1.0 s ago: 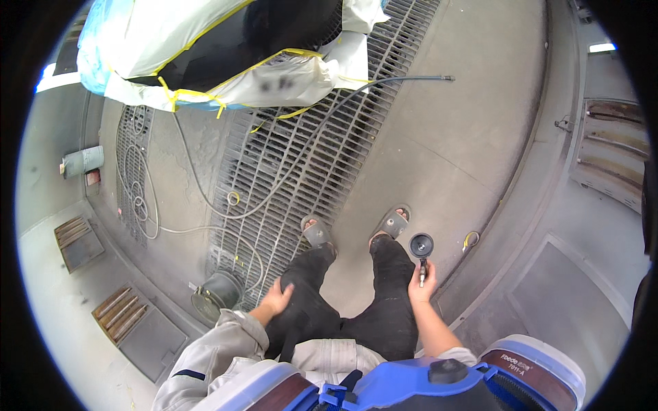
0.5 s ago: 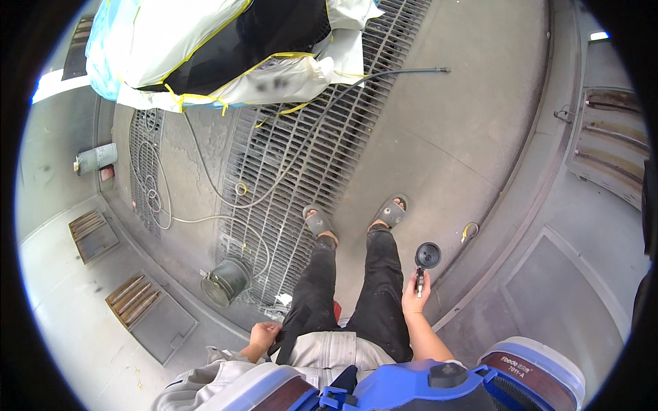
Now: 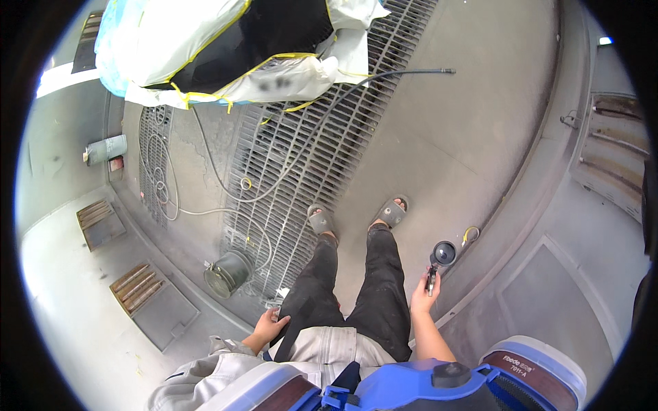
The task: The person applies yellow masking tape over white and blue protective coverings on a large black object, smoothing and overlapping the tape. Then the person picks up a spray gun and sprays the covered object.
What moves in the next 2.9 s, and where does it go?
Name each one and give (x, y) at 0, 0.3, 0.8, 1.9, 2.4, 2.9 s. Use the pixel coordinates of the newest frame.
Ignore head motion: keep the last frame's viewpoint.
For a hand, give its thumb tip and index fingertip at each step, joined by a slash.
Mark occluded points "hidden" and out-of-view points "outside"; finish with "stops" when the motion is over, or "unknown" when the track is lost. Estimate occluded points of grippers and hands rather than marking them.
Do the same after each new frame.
paint spray gun with cup: (439, 263) (445, 259) (448, 285) (454, 321) (526, 269) (590, 152)
left hand: (285, 316)/(279, 315) (273, 311)/(271, 314) (259, 291)/(262, 296) (269, 255)/(272, 257) (298, 276)/(300, 281) (356, 218)/(353, 224)
right hand: (424, 274)/(427, 268) (429, 275)/(433, 268) (422, 310)/(426, 298) (429, 337)/(432, 329) (505, 293)/(505, 286) (575, 187)/(570, 173)

